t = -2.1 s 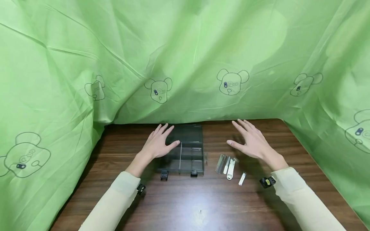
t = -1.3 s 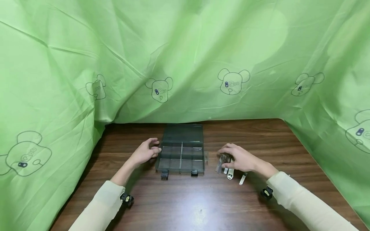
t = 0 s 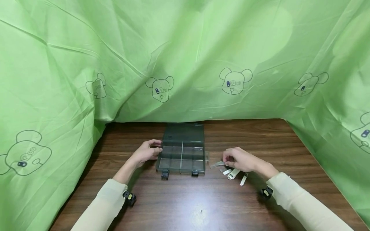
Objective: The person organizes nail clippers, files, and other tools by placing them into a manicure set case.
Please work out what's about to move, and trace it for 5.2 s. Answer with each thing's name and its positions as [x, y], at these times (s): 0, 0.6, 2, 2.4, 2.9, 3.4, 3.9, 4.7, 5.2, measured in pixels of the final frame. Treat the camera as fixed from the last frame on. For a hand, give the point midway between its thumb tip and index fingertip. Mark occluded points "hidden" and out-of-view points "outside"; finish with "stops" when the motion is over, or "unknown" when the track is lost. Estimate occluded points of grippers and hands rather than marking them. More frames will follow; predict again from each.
clear glass nail file: [219, 164] [201, 154] [191, 162] stops
clear glass nail file: hidden hidden hidden hidden [216, 165] [215, 157] [208, 154] [193, 156] [188, 158]
right hand: [225, 165] [207, 156] [213, 157] [218, 165] [220, 165] [221, 159] [213, 156] [197, 157] [193, 159]

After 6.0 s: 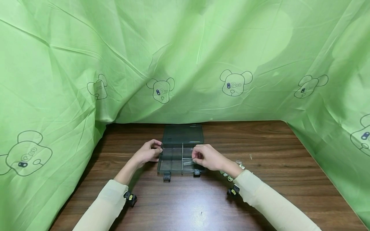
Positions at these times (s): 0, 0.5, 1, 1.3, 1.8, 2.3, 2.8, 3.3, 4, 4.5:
clear glass nail file: [188, 159] [189, 159] [189, 159] [189, 160] [194, 167] stops
right hand: [193, 161] [193, 161] [193, 161] [193, 161] [204, 155] [221, 155] [228, 164] [228, 167] [228, 171] [228, 171]

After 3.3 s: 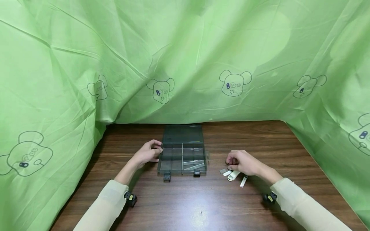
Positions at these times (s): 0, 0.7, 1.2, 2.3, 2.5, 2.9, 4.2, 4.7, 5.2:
clear glass nail file: [224, 170] [224, 170] [224, 170] [224, 169] [223, 168] [221, 168] [198, 157] [191, 158] [189, 159]
right hand: [228, 167] [228, 170] [228, 170] [227, 169] [226, 169] [224, 168] [202, 159] [195, 160] [193, 161]

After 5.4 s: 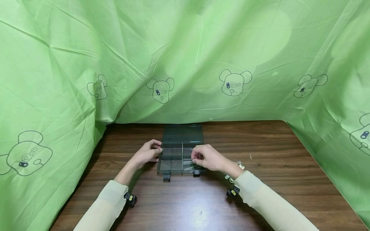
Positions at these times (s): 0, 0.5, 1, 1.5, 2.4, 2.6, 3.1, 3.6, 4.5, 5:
tiny clear plastic piece: [238, 162] [238, 162] [238, 162] [238, 162] [238, 162] [238, 162] [237, 162] [219, 154] [198, 150] [196, 152]
right hand: [192, 161] [193, 161] [196, 156] [215, 156] [238, 160] [238, 162] [238, 164] [220, 155] [198, 150] [214, 150]

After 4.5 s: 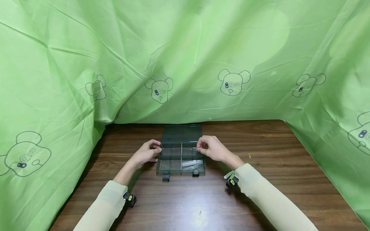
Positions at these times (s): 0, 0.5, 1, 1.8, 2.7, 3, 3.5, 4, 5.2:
tiny clear plastic piece: [250, 155] hidden hidden [250, 156] [228, 150] [214, 148] [200, 148] [192, 151] hidden
right hand: [197, 150] [213, 149] [246, 153] [251, 157] [228, 150] [214, 148] [200, 149] [192, 151] [209, 154]

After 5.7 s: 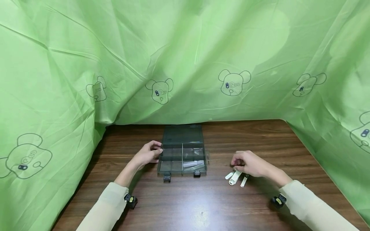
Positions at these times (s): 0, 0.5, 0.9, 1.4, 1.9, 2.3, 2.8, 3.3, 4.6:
slim white nail clipper: [230, 175] [230, 175] [228, 172] [228, 172] [227, 172] [226, 172] [216, 163] [202, 160] [188, 163]
right hand: [233, 168] [239, 176] [239, 178] [236, 176] [230, 175] [229, 173] [218, 165] [204, 162] [191, 164]

